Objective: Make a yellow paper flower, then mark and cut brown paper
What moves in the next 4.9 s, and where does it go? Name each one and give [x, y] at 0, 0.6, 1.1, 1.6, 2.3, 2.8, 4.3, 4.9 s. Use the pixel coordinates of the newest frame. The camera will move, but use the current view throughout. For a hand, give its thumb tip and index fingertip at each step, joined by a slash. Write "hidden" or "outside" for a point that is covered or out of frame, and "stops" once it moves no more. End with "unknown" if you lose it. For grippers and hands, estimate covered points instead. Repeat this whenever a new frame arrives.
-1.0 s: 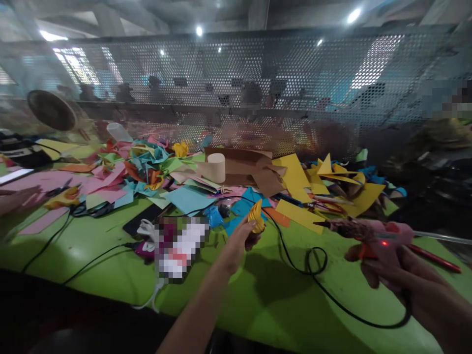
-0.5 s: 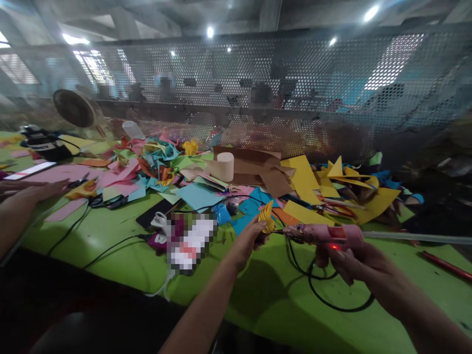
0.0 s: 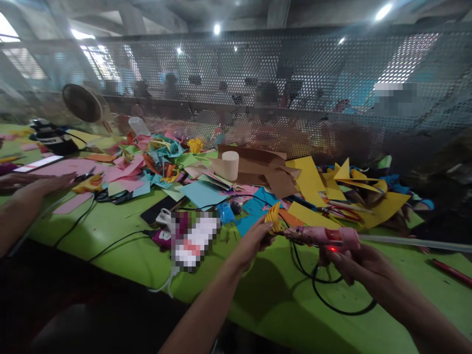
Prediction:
pink hot glue gun: [329, 238] [328, 238] [328, 238] [327, 239] [408, 262] [391, 277] [394, 273] [394, 273]
right hand: [324, 252]/[325, 262] [323, 252]/[322, 260] [322, 252]/[321, 260] [325, 252]/[322, 260] [400, 264]/[393, 274] [395, 264]/[387, 261] [283, 234]/[279, 238] [286, 240]/[277, 237]

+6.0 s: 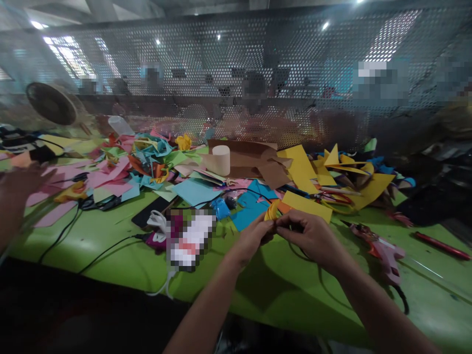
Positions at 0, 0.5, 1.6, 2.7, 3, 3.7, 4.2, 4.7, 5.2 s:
yellow paper flower in brown cone: [271, 214] [273, 216] [282, 215] stops
left hand: [275, 221]/[278, 220] [276, 223]/[277, 224] [282, 230]/[281, 226] [279, 227]/[278, 228] [279, 227]/[278, 230] [280, 228]/[281, 230] [282, 226]/[284, 231] [281, 226]/[281, 233] [281, 230]/[282, 233]
right hand: [276, 227]/[275, 230] [279, 230]/[276, 234] [289, 223]/[288, 226] [287, 224]/[287, 229] [286, 225]/[286, 229] [287, 226]/[287, 229] stops

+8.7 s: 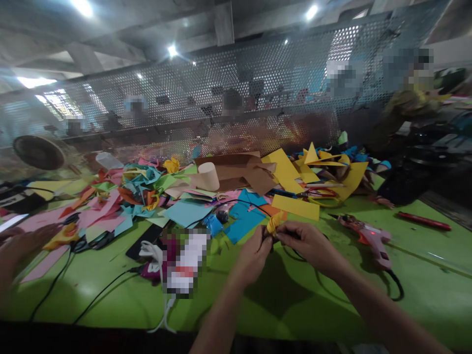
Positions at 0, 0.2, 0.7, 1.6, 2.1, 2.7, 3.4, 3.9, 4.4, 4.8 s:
left hand: [271, 236]/[273, 241] [270, 236]/[273, 240] [273, 236]/[274, 239] [269, 233]/[274, 241] [269, 234]/[273, 239] [269, 233]/[274, 237] [273, 235]/[275, 239] [278, 243]/[277, 232] [279, 246]/[276, 235] [278, 242]/[274, 236]
right hand: [275, 234]/[278, 243] [275, 234]/[277, 243] [275, 234]/[277, 243] [276, 234]/[277, 243] [276, 235]/[276, 243] [276, 236]/[272, 237] [278, 236]/[274, 238] [277, 235]/[274, 237] [281, 231]/[279, 232] [283, 232]/[275, 230]

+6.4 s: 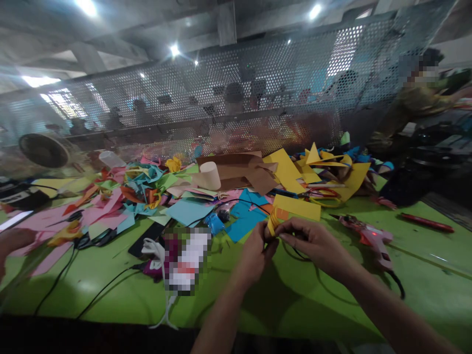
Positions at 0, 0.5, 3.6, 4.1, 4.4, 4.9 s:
yellow paper flower in brown cone: [273, 224] [273, 222] [261, 229] stops
blue ribbon roll: [215, 223] [215, 223] hidden hidden hidden [232, 206]
left hand: [276, 241]/[274, 229] [271, 231]/[277, 229] [237, 217]/[232, 217] [223, 228]/[221, 219] [219, 226]/[218, 214] [234, 214]/[226, 202]
right hand: [279, 234]/[276, 237] [286, 229]/[286, 228] unknown

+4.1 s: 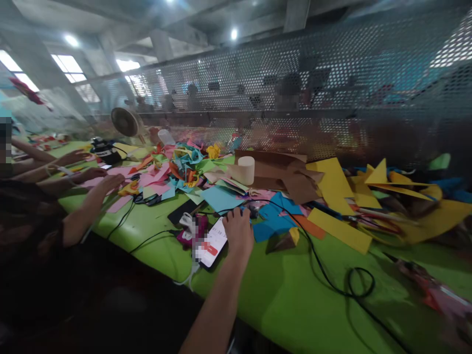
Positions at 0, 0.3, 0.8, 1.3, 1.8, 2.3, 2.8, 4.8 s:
blue ribbon roll: hidden hidden [266, 207] [323, 223] [320, 235] [312, 236] [311, 236] [316, 243]
left hand: [248, 224]/[248, 215] [246, 221]/[247, 210] [265, 216]/[260, 202] [307, 231]/[308, 213] [311, 234]/[314, 224] [317, 236]/[306, 229] [316, 235]/[306, 230] unknown

